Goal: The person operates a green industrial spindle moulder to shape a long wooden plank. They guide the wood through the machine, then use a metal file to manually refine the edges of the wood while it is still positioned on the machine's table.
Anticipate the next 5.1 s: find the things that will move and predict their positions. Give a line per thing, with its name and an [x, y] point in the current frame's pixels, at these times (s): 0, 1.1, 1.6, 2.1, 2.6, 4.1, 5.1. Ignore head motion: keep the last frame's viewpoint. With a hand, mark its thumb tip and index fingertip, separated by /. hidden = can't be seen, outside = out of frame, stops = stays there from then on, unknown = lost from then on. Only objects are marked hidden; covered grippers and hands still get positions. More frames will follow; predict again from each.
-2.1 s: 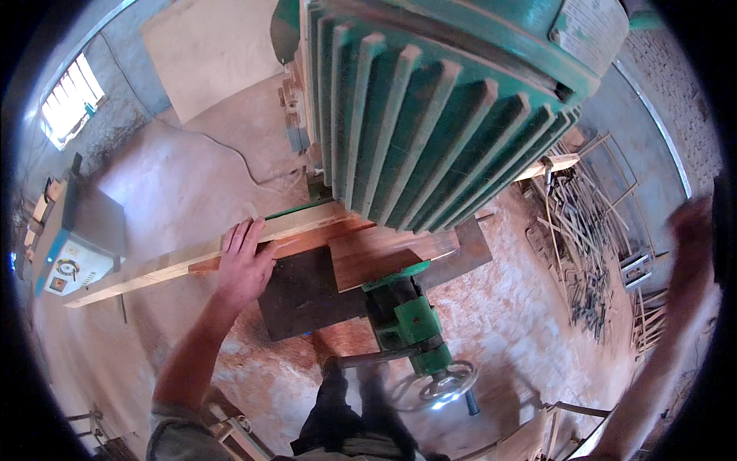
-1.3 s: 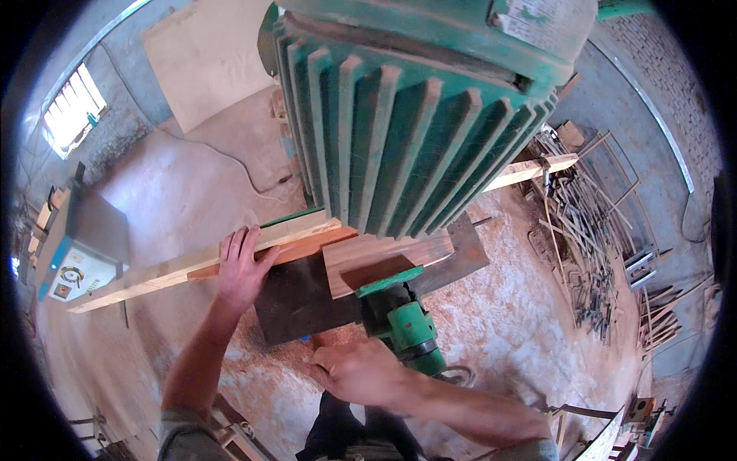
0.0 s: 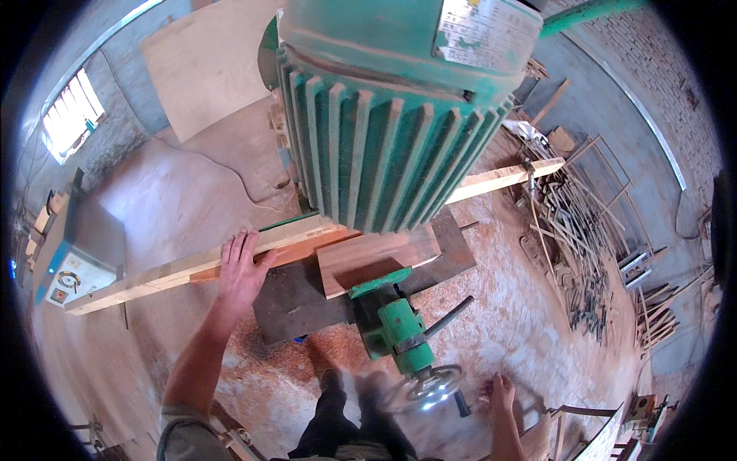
reddish tapered wooden piece: [280, 255] [207, 310] [229, 319] [258, 325] [262, 319] [272, 318] [293, 316]
left hand: [265, 261]/[271, 249] [183, 327]/[182, 315] [201, 329]/[202, 321] [240, 337]/[237, 316] [243, 331]/[241, 311] [253, 330]/[251, 312] [274, 333]/[269, 312]
right hand: [497, 375]/[490, 380] [469, 407]/[467, 409] [458, 425]/[454, 428] [451, 436]/[447, 440] [448, 437]/[443, 441] [447, 431]/[443, 434] [432, 460]/outside

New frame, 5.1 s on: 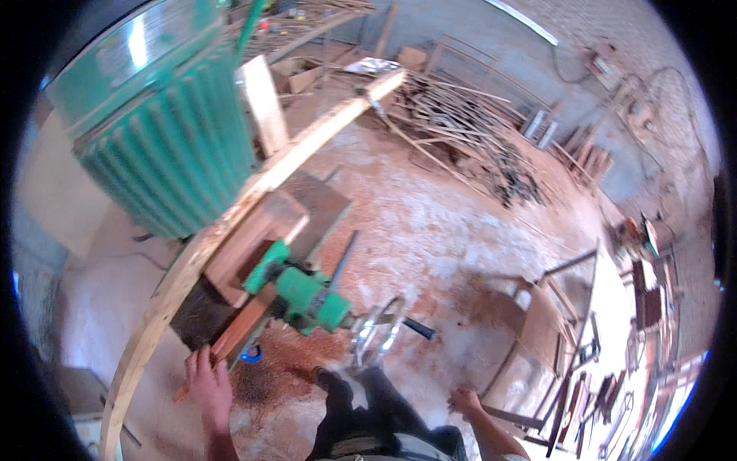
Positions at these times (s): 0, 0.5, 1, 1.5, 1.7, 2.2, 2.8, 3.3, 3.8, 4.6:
reddish tapered wooden piece: [228, 340] [225, 336] [194, 391] [180, 292] [182, 275] [181, 254] stops
left hand: [223, 364]/[208, 349] [241, 354]/[224, 335] [206, 405]/[197, 395] [182, 306]/[179, 304] [182, 285]/[175, 286] [189, 267]/[178, 269] stops
right hand: [453, 392]/[450, 397] [462, 390]/[458, 396] [479, 391]/[475, 396] [472, 373]/[467, 379] [462, 389]/[458, 396] [461, 393]/[458, 398] [465, 383]/[461, 389] stops

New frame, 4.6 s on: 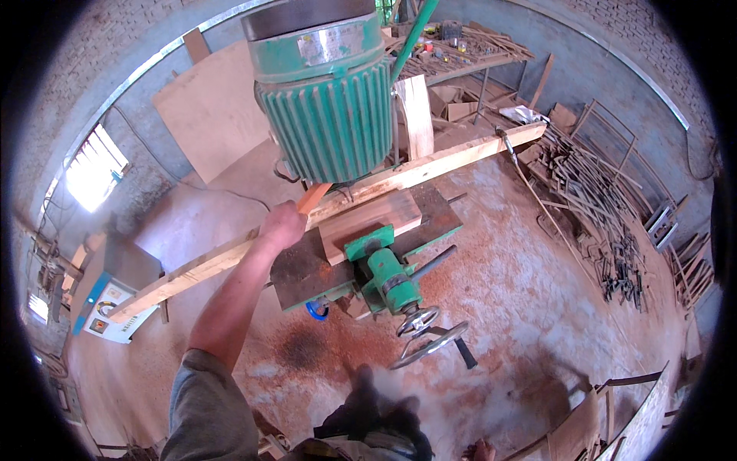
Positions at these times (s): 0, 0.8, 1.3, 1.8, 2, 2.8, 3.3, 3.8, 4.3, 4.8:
reddish tapered wooden piece: [303, 206] [280, 292] [305, 281] [298, 285] stops
metal chuck key with string loop: hidden hidden hidden hidden hidden hidden [354, 100] [368, 79] [456, 215] [474, 229]
left hand: [302, 215]/[293, 214] [277, 308]/[275, 293] [291, 280]/[289, 265] [361, 301]/[358, 279] [390, 323]/[390, 302] [306, 417]/[288, 412] outside [423, 457]/[403, 460] [474, 283]/[450, 271] [488, 246]/[467, 236]
right hand: [480, 439]/[475, 442] [483, 441]/[475, 445] [457, 449]/[454, 449] outside [520, 456]/[513, 457] [430, 124]/[427, 131] [353, 92]/[347, 90] [373, 54]/[372, 55] [435, 185]/[435, 192] [469, 212]/[465, 220]

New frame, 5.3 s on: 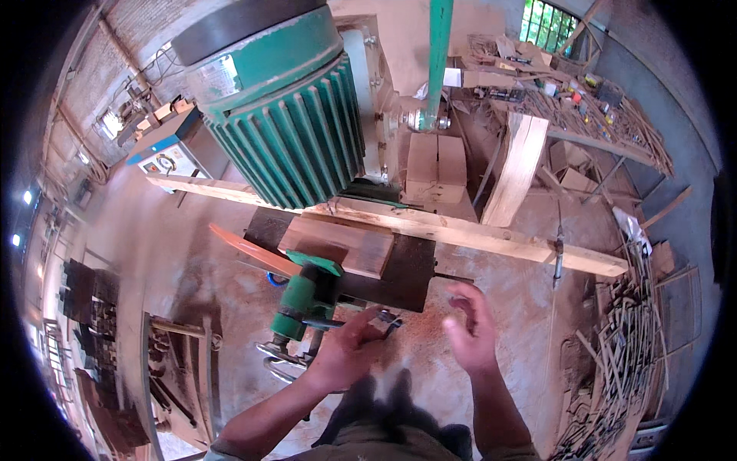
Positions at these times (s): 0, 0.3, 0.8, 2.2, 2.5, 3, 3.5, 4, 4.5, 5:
metal chuck key with string loop: [388, 322] [371, 314] [368, 264] [339, 217] [341, 216] [352, 226] [350, 221] [347, 216] stops
left hand: [379, 348]/[378, 310] [362, 334]/[354, 293] [303, 243]/[304, 227] [312, 212]/[312, 197] [314, 209]/[314, 193] [316, 230]/[315, 227] [318, 224]/[316, 220] [314, 223]/[314, 216] [316, 226]/[313, 221] [318, 221]/[318, 214]
right hand: [449, 310]/[457, 288] [379, 311]/[375, 300] [377, 251]/[368, 249] [342, 200]/[335, 200] [340, 192]/[332, 195] [345, 196]/[345, 189] [345, 197]/[346, 189] [345, 201]/[342, 206] [343, 199]/[342, 199] [338, 198]/[337, 205]

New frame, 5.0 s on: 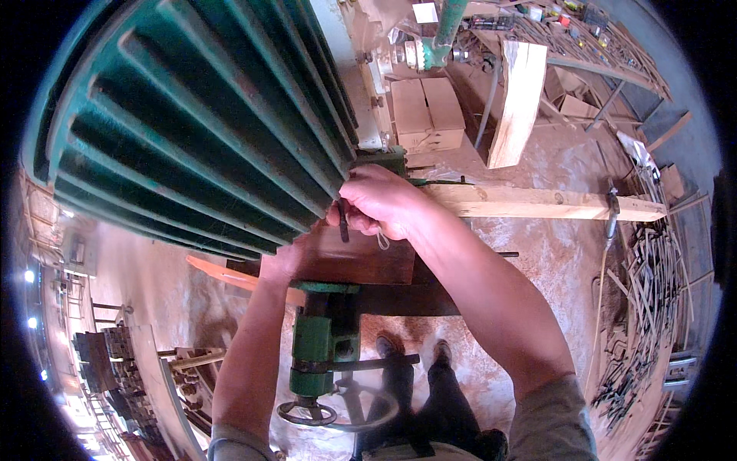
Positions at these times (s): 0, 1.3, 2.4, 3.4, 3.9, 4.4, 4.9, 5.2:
metal chuck key with string loop: [342, 217] [353, 191] [333, 230] hidden hidden [337, 233] [335, 248] [338, 237]
right hand: [331, 194]/[331, 205] [351, 196]/[354, 192] [326, 209]/[326, 217] [330, 182]/[331, 179] [344, 201]/[348, 189] [338, 204]/[332, 205] [322, 189]/[319, 196] [333, 193]/[341, 184]

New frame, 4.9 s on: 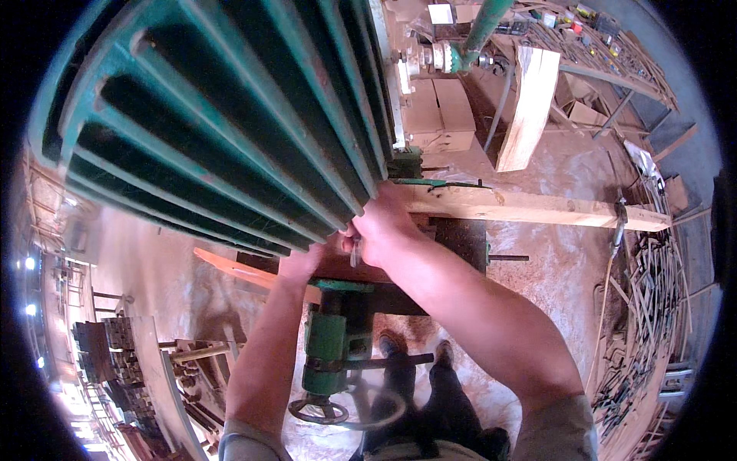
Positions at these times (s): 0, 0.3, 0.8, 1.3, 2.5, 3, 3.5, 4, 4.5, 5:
metal chuck key with string loop: [355, 245] [357, 235] [362, 217] [366, 200] [350, 227] [358, 228] [375, 225] [364, 201] hidden hidden
left hand: [327, 221]/[317, 209] [329, 219]/[324, 209] [323, 215]/[323, 207] [323, 214]/[323, 207] [323, 211]/[320, 206] [327, 210]/[327, 211] [333, 207]/[338, 208] [319, 207]/[337, 201] [323, 205]/[338, 199] [324, 215]/[329, 207]
right hand: [344, 186]/[339, 192] [354, 190]/[362, 181] [366, 195]/[367, 194] [361, 201]/[362, 196] [351, 193]/[346, 210] [354, 196]/[350, 205] [370, 208]/[366, 211] [360, 205]/[364, 198] [363, 201]/[359, 185] [355, 202]/[360, 198]

